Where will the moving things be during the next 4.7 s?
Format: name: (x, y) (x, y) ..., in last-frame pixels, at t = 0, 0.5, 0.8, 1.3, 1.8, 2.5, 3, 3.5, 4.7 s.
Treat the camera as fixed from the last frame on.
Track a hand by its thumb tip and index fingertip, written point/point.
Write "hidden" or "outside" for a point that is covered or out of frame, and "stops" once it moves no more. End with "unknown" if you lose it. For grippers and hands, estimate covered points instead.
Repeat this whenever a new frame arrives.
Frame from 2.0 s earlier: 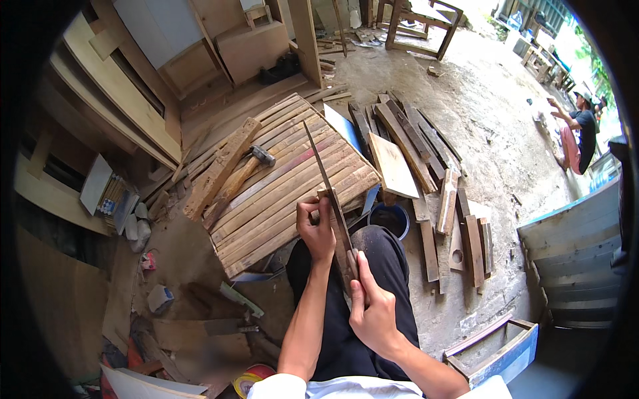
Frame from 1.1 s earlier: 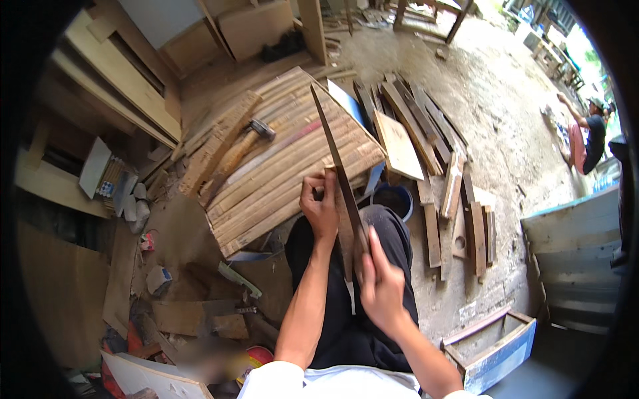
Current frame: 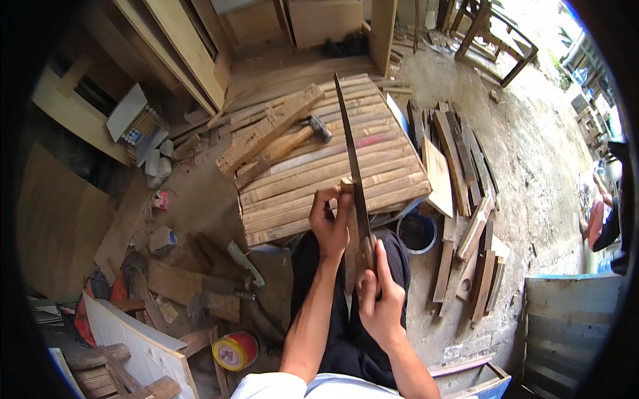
hand saw with wooden handle: (358, 193) (359, 193) (362, 228) (360, 211) (363, 217) (358, 188) (362, 195) (366, 196) (376, 224)
short brown wooden plank: (351, 239) (352, 240) (354, 243) (355, 241) (356, 244) (350, 240) (353, 247) (354, 248) (362, 263)
left hand: (346, 193)/(341, 196) (343, 184)/(341, 190) (345, 185)/(342, 192) (347, 189)/(345, 194) (346, 186)/(344, 191) (346, 184)/(343, 189) (347, 182)/(346, 190) (349, 182)/(346, 189) (343, 223)/(358, 246)
right hand: (370, 289)/(377, 261) (371, 276)/(379, 246) (370, 309)/(383, 280) (368, 294)/(381, 264) (374, 293)/(384, 265) (360, 252)/(372, 223) (369, 278)/(382, 249) (376, 250)/(382, 224) (389, 327)/(404, 297)

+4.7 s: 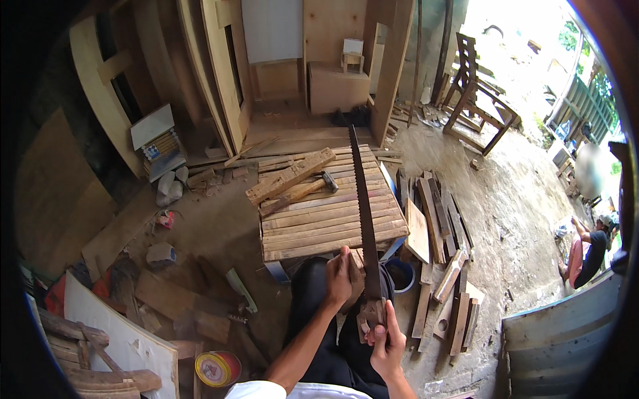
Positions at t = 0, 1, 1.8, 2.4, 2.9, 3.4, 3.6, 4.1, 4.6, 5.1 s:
hand saw with wooden handle: (368, 244) (350, 222) (345, 216) (348, 257) (350, 282) (354, 282) (351, 248) (353, 260) (354, 265) (355, 279)
short brown wooden plank: (355, 279) (344, 272) (340, 270) (343, 273) stops
left hand: (344, 247)/(353, 267) (338, 233)/(333, 232) (335, 230)/(334, 234) (339, 228)/(335, 234) (343, 226)/(338, 235) stops
right hand: (377, 325)/(388, 300) (360, 265)/(366, 242) (350, 263)/(358, 239) (352, 324)/(363, 296) (350, 356)/(364, 331) (358, 354)/(372, 327) (355, 305)/(364, 279) (351, 326)/(364, 298) (355, 324)/(367, 296) (360, 349)/(374, 319)

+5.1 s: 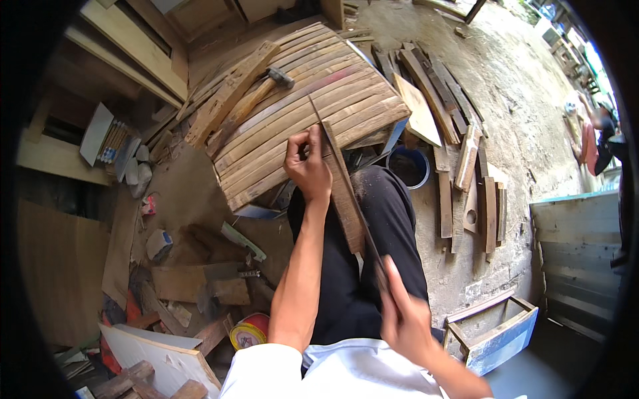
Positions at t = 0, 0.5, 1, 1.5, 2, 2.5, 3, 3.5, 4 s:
hand saw with wooden handle: (353, 199) (357, 209) (356, 204) (360, 214) (363, 217) (369, 227) (366, 220) stops
right hand: (386, 295)/(394, 253) (388, 300)/(394, 260) (385, 298)/(390, 260) (383, 294)/(397, 255) (385, 301)/(398, 258) (398, 317)/(411, 280) (397, 318)/(402, 279) (389, 303)/(402, 267) (390, 307)/(401, 267)

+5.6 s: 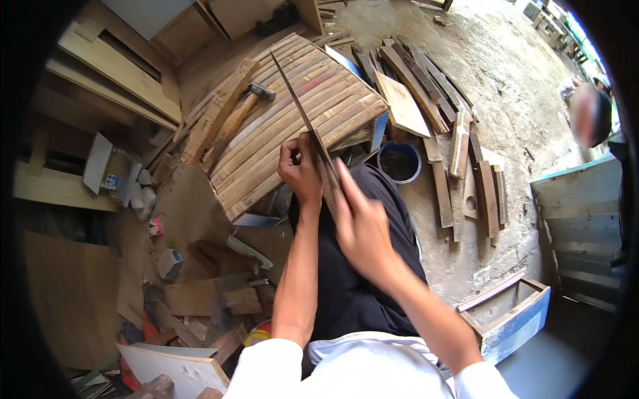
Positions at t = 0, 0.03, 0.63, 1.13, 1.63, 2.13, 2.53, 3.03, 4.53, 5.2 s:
hand saw with wooden handle: (316, 145) (307, 123) (306, 115) (306, 112) (307, 116) (315, 135) (345, 203) (352, 217) (358, 219) (320, 113)
short brown wooden plank: (327, 192) (328, 192) (337, 201) (336, 197) (335, 198) (333, 193) (336, 194) (337, 195) (338, 193) (339, 186)
right hand: (369, 275)/(372, 237) (361, 262)/(364, 225) (330, 165)/(333, 138) (323, 141)/(324, 121) (335, 160)/(334, 129) (339, 187)/(338, 154) (381, 289)/(388, 252) (382, 304)/(387, 267) (394, 302)/(395, 260) (348, 172)/(351, 137)

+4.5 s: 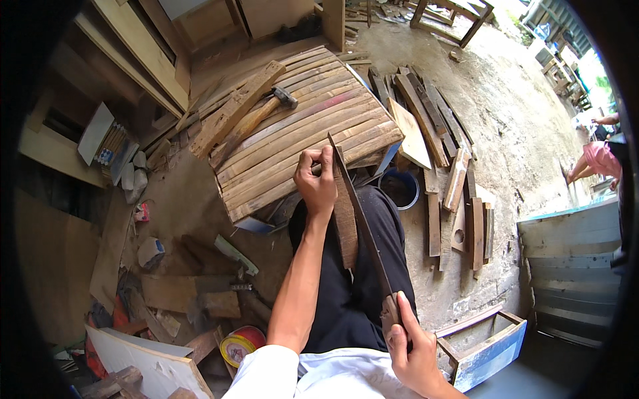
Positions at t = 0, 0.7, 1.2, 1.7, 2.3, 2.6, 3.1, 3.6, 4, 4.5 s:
hand saw with wooden handle: (367, 237) (345, 131) (386, 235) (395, 227) (529, 205) (475, 210) (428, 233) (406, 242) (378, 224) (379, 220)
short brown wooden plank: (344, 210) (343, 204) (357, 218) (362, 216) (348, 187) (359, 160) (330, 188) (332, 189) (337, 193) (345, 190)
left hand: (327, 147)/(323, 163) (318, 158)/(329, 159) (331, 175)/(347, 186) (338, 177)/(351, 197) (336, 166)/(339, 165) (371, 133)/(337, 132) (305, 123)/(293, 129) (285, 123)/(293, 135) (303, 125)/(311, 131) (319, 109)/(316, 126)
right hand: (393, 319)/(399, 280) (363, 192)/(370, 159) (408, 324)/(418, 288) (430, 322)/(433, 289) (529, 341)/(556, 294) (485, 317)/(499, 285) (452, 318)/(461, 283) (430, 316)/(437, 284) (411, 292)/(411, 268) (410, 294)/(412, 268)

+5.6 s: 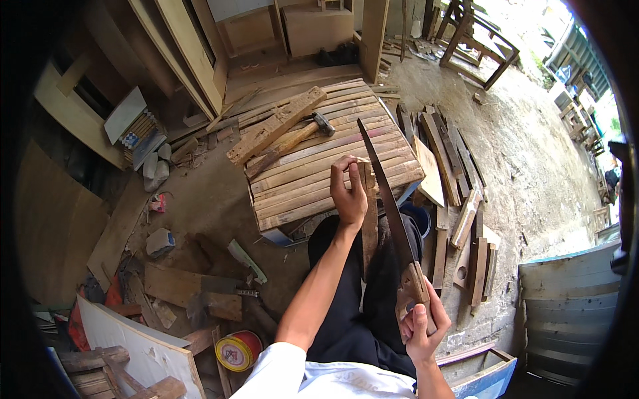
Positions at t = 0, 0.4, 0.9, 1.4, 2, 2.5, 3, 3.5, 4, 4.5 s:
hand saw with wooden handle: (397, 229) (391, 243) (373, 181) (370, 173) (373, 180) (371, 179) (371, 177) (371, 179) stops
short brown wooden plank: (369, 217) (368, 218) (364, 226) (359, 195) (356, 196) (362, 222) (363, 227) (361, 222) (367, 227) (366, 229)
right hand: (418, 305)/(419, 282) (405, 329)/(416, 306) (383, 236)/(393, 215) (374, 219)/(381, 198) (375, 237)/(384, 215) (376, 231)/(382, 213) (377, 229)/(387, 208) (376, 232)/(383, 212) (384, 228)/(391, 210) (382, 240)/(387, 220)

